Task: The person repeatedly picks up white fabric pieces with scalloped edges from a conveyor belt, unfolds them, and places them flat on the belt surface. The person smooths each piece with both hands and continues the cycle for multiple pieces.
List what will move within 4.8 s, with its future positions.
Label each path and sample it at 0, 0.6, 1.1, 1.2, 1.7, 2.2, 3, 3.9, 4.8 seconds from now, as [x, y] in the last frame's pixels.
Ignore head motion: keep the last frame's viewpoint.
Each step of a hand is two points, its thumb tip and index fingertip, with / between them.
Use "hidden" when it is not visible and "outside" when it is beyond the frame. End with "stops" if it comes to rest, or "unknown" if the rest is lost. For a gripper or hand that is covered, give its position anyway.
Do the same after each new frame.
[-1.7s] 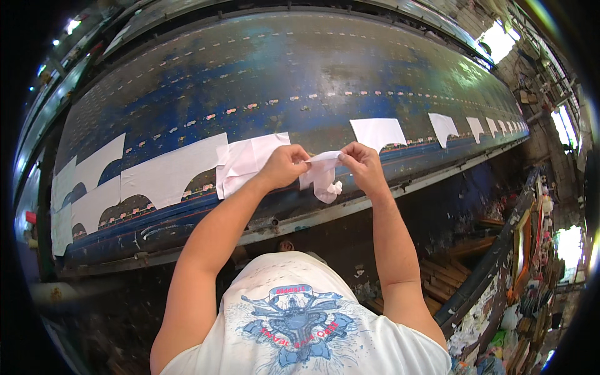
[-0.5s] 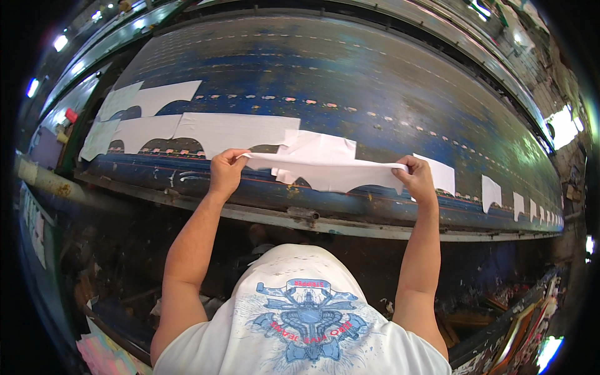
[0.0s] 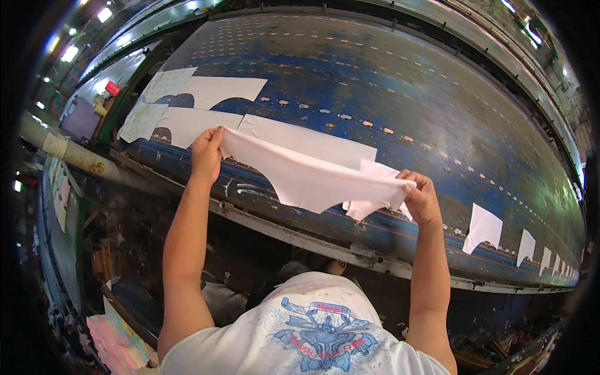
white scalloped fabric piece: [307, 178] [301, 134] [314, 109] [314, 111] [314, 109] stops
white scalloped fabric piece: [375, 192] [375, 192] [375, 192] [375, 192] [375, 192] [375, 192] [375, 192] [388, 196] [470, 258]
white scalloped fabric piece: hidden hidden hidden hidden hidden hidden hidden [377, 189] [481, 265]
left hand: [220, 127]/[226, 131] [253, 102]/[254, 105] [262, 89]/[261, 89] [261, 89]/[260, 89] [259, 87]/[258, 88] [289, 103]/[286, 90] [361, 136]/[362, 108] [337, 157]/[338, 128] [415, 198]/[423, 187]
right hand: [403, 185]/[401, 185] [387, 143]/[382, 136] [399, 136]/[396, 129] [395, 135]/[393, 128] [389, 135]/[391, 122] [388, 133]/[391, 120] [410, 150]/[410, 135] [422, 198]/[427, 196] [488, 253]/[487, 249]

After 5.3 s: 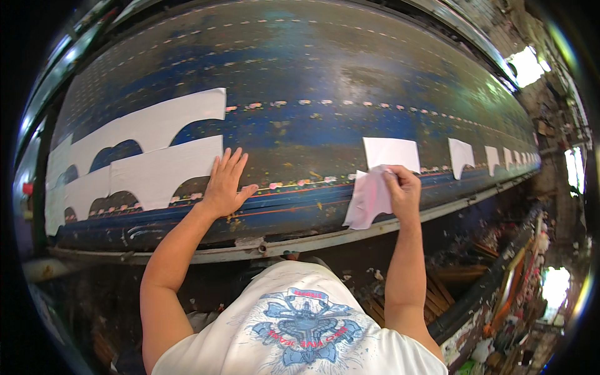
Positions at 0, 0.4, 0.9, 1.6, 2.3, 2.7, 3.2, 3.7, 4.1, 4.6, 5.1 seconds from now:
white scalloped fabric piece: [371, 195] [390, 199] [431, 181] [424, 179] [485, 182] [459, 174] [460, 166] [443, 162] [427, 202] [304, 197] [328, 234]
white scalloped fabric piece: [367, 200] [388, 202] [440, 186] [434, 184] stops
left hand: [253, 187]/[244, 156] [358, 202]/[367, 194] [411, 176]/[416, 161] [414, 203]/[421, 186] [411, 181]/[411, 177] [452, 172]/[457, 152] [439, 171]/[433, 167] [435, 158]/[440, 152] [339, 196]/[346, 185] [223, 209]/[217, 205] [314, 227]/[318, 220]
right hand: [385, 174]/[382, 171] [414, 182]/[415, 176] [448, 167]/[450, 162] [438, 169]/[439, 170] [504, 177]/[506, 175] [460, 162]/[465, 156] [492, 153]/[490, 157] [463, 174]/[471, 170] [507, 215]/[504, 198] [384, 163]/[384, 166] [383, 243]/[387, 234]

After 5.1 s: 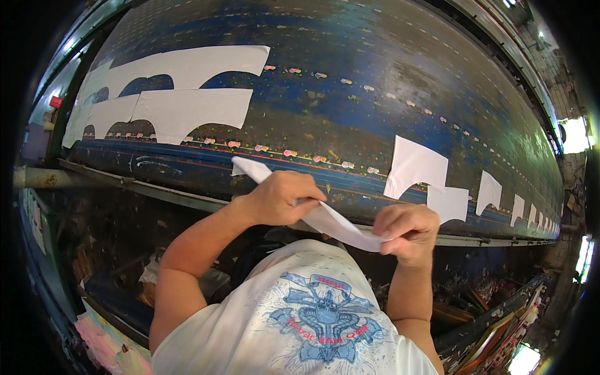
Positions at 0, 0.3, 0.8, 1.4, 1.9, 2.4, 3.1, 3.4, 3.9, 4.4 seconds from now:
white scalloped fabric piece: [323, 218] [336, 206] [368, 186] [405, 236] [347, 231] [322, 194] [321, 140] [324, 138] [327, 133] [324, 133]
left hand: [312, 207]/[319, 200] [305, 185]/[305, 182] [345, 213]/[341, 180] [339, 202]/[344, 195] [267, 245]/[262, 238] [233, 177]/[230, 175] [252, 101]/[247, 104] [253, 96]/[248, 99] [250, 89]/[245, 93] [248, 90]/[242, 92]
right hand: [375, 247]/[384, 239] [407, 206]/[414, 206] [407, 206]/[420, 203] [485, 281]/[492, 260] [469, 220]/[464, 218] [429, 173]/[429, 168] [404, 157]/[410, 141] [406, 151]/[411, 134] [405, 145]/[409, 128] [401, 144]/[406, 125]

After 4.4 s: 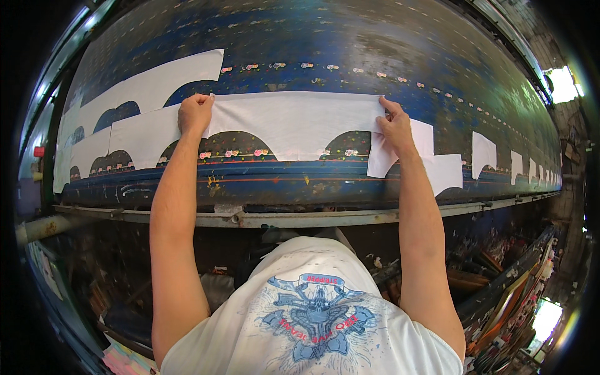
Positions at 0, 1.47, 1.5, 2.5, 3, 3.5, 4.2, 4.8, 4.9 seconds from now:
white scalloped fabric piece: [298, 123] [295, 135] stops
white scalloped fabric piece: [446, 172] [463, 180] [464, 180] [520, 191] [493, 163] [283, 81] [298, 78] [291, 58] [293, 57]
left hand: [212, 98]/[208, 101] [428, 178]/[436, 173] [430, 181]/[438, 177] [448, 169]/[445, 166] [346, 123]/[347, 120] [213, 101]/[214, 100] [225, 63]/[224, 59] stops
right hand: [379, 119]/[381, 98] [450, 164]/[450, 165] [450, 164]/[450, 165] [535, 168]/[525, 163] [553, 156]/[540, 144] [421, 99]/[416, 90] [388, 66]/[385, 72] stops

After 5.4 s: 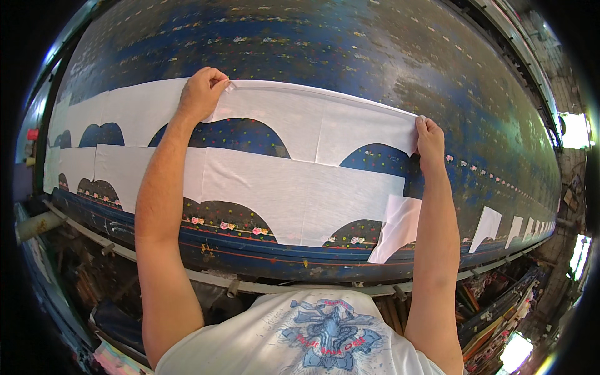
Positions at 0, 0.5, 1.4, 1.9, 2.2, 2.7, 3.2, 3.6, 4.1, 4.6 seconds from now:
folded white fabric stack: [398, 224] [398, 224] [398, 224] [398, 224] [406, 215] [409, 221] [451, 242] [444, 235] [438, 233] [448, 256]
white scalloped fabric piece: hidden hidden hidden [403, 210] [400, 204] [400, 207] [445, 233] [441, 230] [437, 230] [448, 254]
left hand: [226, 81]/[222, 82] [263, 102]/[253, 73] [310, 130]/[315, 84] [258, 203]/[261, 157] [302, 229]/[315, 190] [372, 213]/[377, 175] [392, 220]/[407, 200] [377, 203]/[374, 201] [376, 226]/[381, 191] [448, 253]/[457, 242]
right hand: [418, 118]/[413, 127] [402, 135]/[406, 121] [446, 205]/[451, 190] [441, 220]/[449, 216] [437, 207]/[442, 197] [441, 221]/[441, 219] [476, 238]/[476, 232] [470, 233]/[471, 227] [463, 238]/[465, 231] [474, 270]/[479, 256]

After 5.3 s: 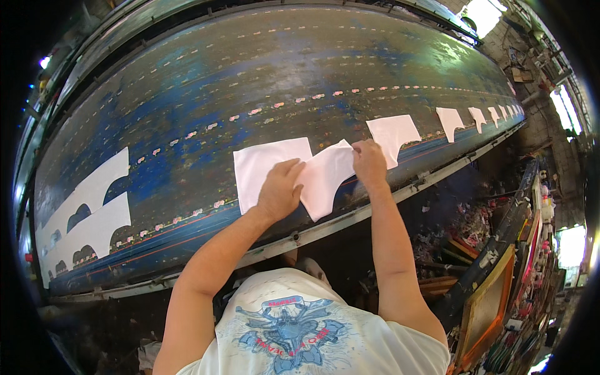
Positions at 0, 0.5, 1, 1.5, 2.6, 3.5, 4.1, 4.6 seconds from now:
white scalloped fabric piece: [325, 173] [331, 169] [329, 166] [326, 168] [229, 184] [198, 199] [200, 190] [200, 190]
left hand: [300, 187]/[303, 165] [318, 196]/[317, 177] [314, 196]/[314, 177] [313, 191]/[314, 176] [152, 195]/[152, 187] [135, 198]/[133, 199] [132, 188]/[132, 189] [135, 191]/[132, 187]
right hand: [354, 151]/[356, 144] [348, 147]/[352, 149] [352, 144]/[356, 145] [339, 165]/[337, 156] [322, 186]/[321, 183] [253, 164]/[246, 155] [257, 161]/[251, 142] [253, 162]/[249, 141]

